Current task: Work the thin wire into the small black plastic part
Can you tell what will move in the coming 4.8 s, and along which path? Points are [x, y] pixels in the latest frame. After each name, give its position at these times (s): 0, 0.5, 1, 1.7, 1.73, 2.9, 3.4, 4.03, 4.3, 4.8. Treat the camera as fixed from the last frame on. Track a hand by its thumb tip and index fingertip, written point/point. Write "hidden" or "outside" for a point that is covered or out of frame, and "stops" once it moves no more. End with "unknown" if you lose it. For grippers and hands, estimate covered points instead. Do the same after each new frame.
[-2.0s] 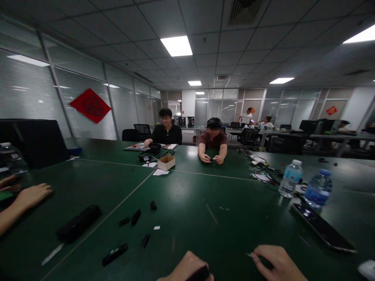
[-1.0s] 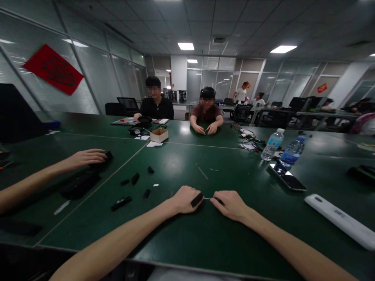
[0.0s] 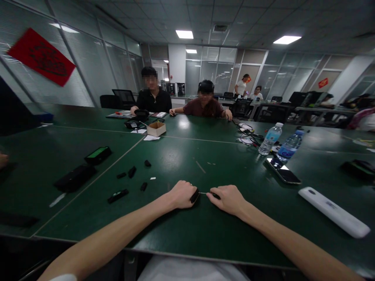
right hand: [210, 195]/[211, 196] [212, 200]/[214, 204] [214, 197]/[216, 200] [213, 196]/[216, 199] [213, 197]/[216, 199] [211, 200]/[214, 203] [212, 202]/[214, 205] [214, 198]/[216, 202] stops

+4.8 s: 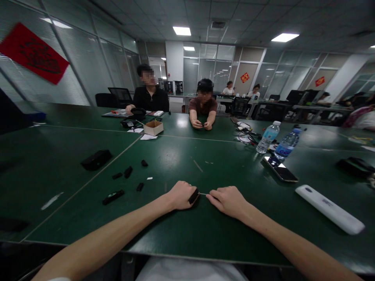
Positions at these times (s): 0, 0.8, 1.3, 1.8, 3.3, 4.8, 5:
thin metal wire tool with black handle: [208, 195] [206, 207] [209, 196] stops
right hand: [210, 196]/[213, 199] [208, 210]/[209, 210] [211, 198]/[212, 200] [210, 197]/[211, 199] [211, 199]/[214, 201] stops

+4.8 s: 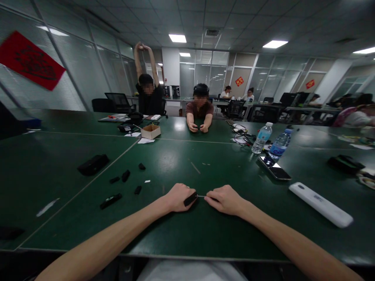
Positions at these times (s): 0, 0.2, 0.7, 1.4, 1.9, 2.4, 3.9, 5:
thin metal wire tool with black handle: [206, 197] [206, 197] [207, 197] [207, 198] [206, 198] [202, 207] [205, 196] [208, 196]
right hand: [208, 199]/[210, 202] [208, 199]/[211, 202] [209, 200]/[211, 202] [209, 201]/[209, 201] [209, 201]/[209, 202] [206, 210]/[208, 211] [207, 198]/[209, 202] [210, 198]/[210, 199]

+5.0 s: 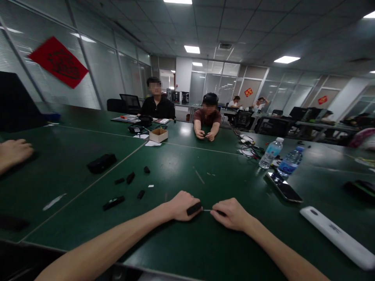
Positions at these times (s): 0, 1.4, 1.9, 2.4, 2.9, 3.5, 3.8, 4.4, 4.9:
right hand: [214, 213]/[214, 213] [212, 210]/[213, 212] [212, 213]/[213, 217] [210, 215]/[211, 219] [210, 216]/[212, 219] [210, 212]/[213, 217] [210, 212]/[213, 217] [215, 219]/[215, 222] [215, 219]/[215, 222]

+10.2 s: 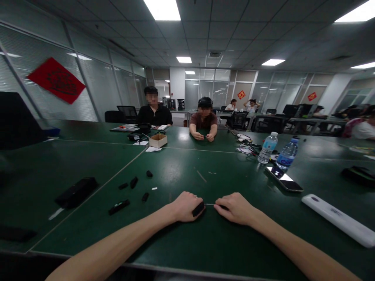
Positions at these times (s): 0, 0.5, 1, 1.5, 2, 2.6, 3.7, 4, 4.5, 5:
small black plastic part: [199, 208] [198, 210] [198, 209] [197, 209] [198, 209] [198, 208] [201, 200] [202, 201] [201, 210] [200, 209]
thin metal wire tool with black handle: [215, 205] [215, 205] [214, 207] [214, 209] [209, 223] [211, 211] [215, 202] [216, 202] [214, 210] [211, 210]
left hand: [204, 209]/[198, 210] [203, 211]/[198, 210] [202, 211]/[198, 209] [202, 211]/[198, 209] [205, 209]/[198, 209] [203, 210]/[198, 209] [205, 207]/[203, 199] [206, 211]/[204, 201] [203, 208]/[203, 203] [206, 208]/[202, 206]
right hand: [218, 207]/[218, 210] [218, 207]/[219, 211] [217, 209]/[219, 214] [218, 211]/[219, 215] [215, 224]/[217, 226] [214, 215]/[216, 218] [216, 204]/[216, 206] [216, 204]/[216, 206] [214, 212]/[217, 214] [213, 212]/[214, 215]

